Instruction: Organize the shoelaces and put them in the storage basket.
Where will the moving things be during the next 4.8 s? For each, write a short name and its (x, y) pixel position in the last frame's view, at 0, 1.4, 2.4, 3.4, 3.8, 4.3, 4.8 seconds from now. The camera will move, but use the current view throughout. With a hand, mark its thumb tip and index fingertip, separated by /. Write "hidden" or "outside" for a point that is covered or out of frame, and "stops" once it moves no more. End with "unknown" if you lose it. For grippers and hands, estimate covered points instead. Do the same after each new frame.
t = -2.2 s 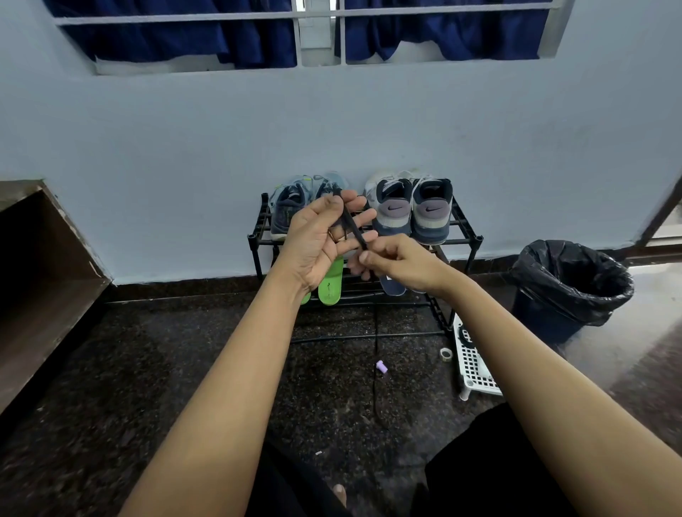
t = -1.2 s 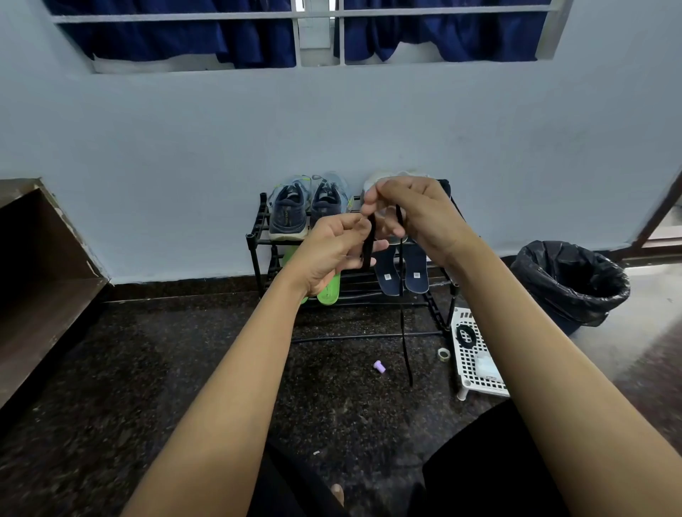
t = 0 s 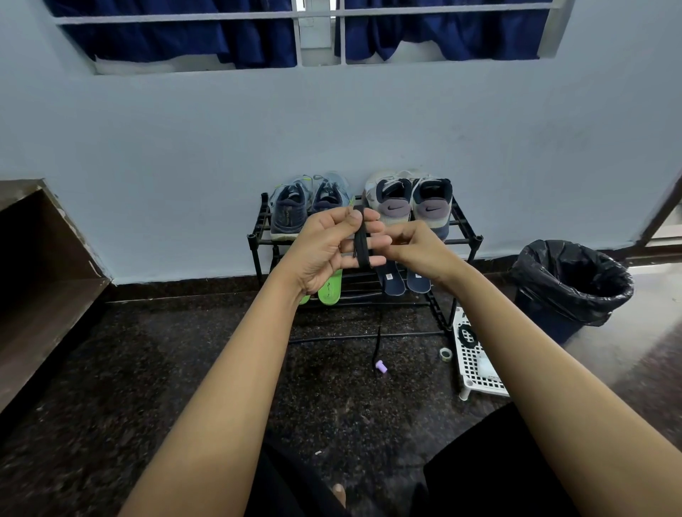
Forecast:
black shoelace: (361, 241) (373, 243) (374, 257) (365, 241) (361, 230) (359, 228) (369, 245)
left hand: (362, 217)/(377, 222) (375, 226)/(387, 229) (381, 236)/(394, 248) (366, 213)/(383, 222) (354, 203)/(373, 209) (356, 209)/(371, 211) (376, 228)/(387, 230)
right hand: (373, 250)/(361, 249) (388, 196)/(381, 210) (395, 223)/(385, 203) (376, 220)/(364, 219) (376, 258)/(365, 259) (375, 257)/(369, 265) (391, 209)/(378, 218)

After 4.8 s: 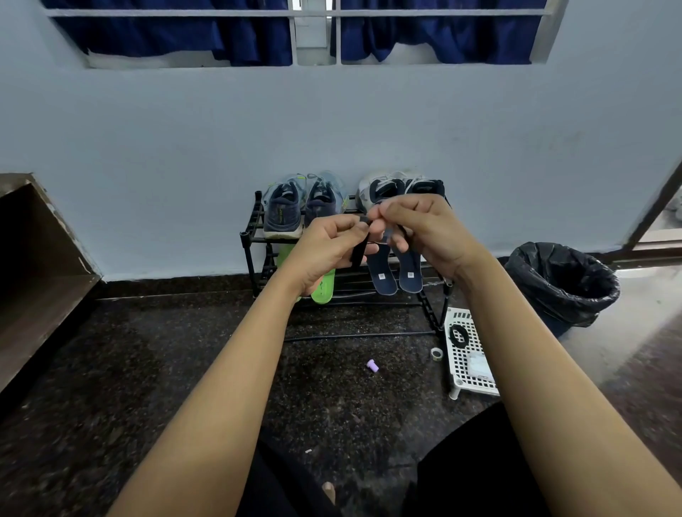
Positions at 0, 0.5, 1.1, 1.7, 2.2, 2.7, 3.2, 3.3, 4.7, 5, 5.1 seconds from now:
black shoelace: (360, 243) (365, 250) (358, 240) (366, 230) (376, 224) (383, 212) (432, 234) (442, 243) (491, 312) (489, 325) (490, 327)
left hand: (367, 227)/(378, 229) (372, 234)/(381, 243) (361, 214)/(372, 223) (365, 212)/(379, 217) (381, 215)/(390, 207) (394, 211)/(400, 205) (418, 219)/(429, 219) (431, 227)/(440, 228) (482, 315)/(489, 310) (481, 327)/(482, 324) (484, 329)/(485, 325)
right hand: (381, 207)/(369, 217) (387, 217)/(380, 206) (375, 259)/(367, 253) (372, 241)/(367, 253) (381, 215)/(371, 227) (395, 217)/(389, 228) (438, 227)/(437, 237) (447, 237)/(449, 241) (490, 314)/(497, 314) (491, 326)/(498, 324) (490, 329)/(497, 326)

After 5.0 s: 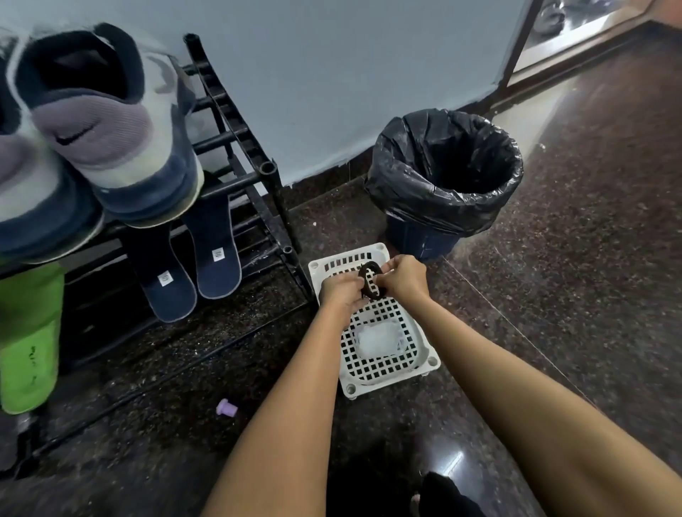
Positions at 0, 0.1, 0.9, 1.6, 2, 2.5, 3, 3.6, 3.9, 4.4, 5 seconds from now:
small clear tape roll: (316, 337) (316, 337) (316, 337) (316, 337) (329, 326) (345, 311) (363, 295) (379, 298) (371, 310) hidden hidden
small translucent white box: (379, 339) (379, 339) (379, 339) (379, 339) (379, 339) (379, 339) (379, 339) (380, 345) (382, 364) (367, 366) (367, 366)
left hand: (361, 285)/(362, 277) (367, 286)/(367, 276) (355, 288)/(360, 287) (299, 319)/(311, 322) (271, 362)/(280, 361) (284, 359)/(289, 357) (330, 338)/(333, 341) (359, 344)/(360, 329) (365, 352)/(363, 338) (318, 340)/(316, 333) (247, 340)/(249, 335)
right hand: (374, 279)/(382, 274) (374, 281)/(382, 274) (376, 284)/(385, 279) (337, 310)/(332, 302) (306, 342)/(304, 321) (303, 353)/(306, 343) (356, 302)/(357, 282) (376, 306)/(375, 285) (368, 319)/(367, 298) (355, 335)/(354, 317) (293, 324)/(299, 319)

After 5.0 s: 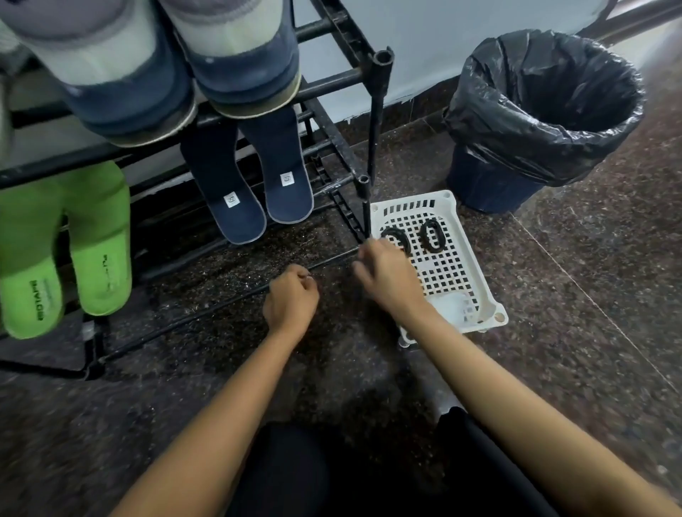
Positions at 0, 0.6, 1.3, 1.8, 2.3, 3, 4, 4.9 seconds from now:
coiled black shoelace: (395, 241) (395, 241) (395, 241) (395, 241) (395, 244) (391, 235) (385, 210) (385, 210)
small purple cap: hidden hidden (411, 270) (454, 262) stops
white plastic storage basket: (433, 268) (433, 268) (433, 268) (433, 268) (433, 268) (433, 268) (423, 235) (385, 177)
left hand: (306, 276)/(306, 272) (259, 292)/(262, 290) (326, 282)/(327, 280) (384, 282)/(382, 276) (387, 282)/(380, 271) (390, 299)/(383, 285) (412, 302)/(413, 292) (380, 264)/(389, 250)
right hand: (357, 263)/(364, 258) (285, 349)/(271, 340) (414, 271)/(407, 270) (460, 263)/(454, 260) (419, 248)/(407, 237) (402, 238)/(397, 224) (454, 288)/(476, 273) (400, 239)/(422, 215)

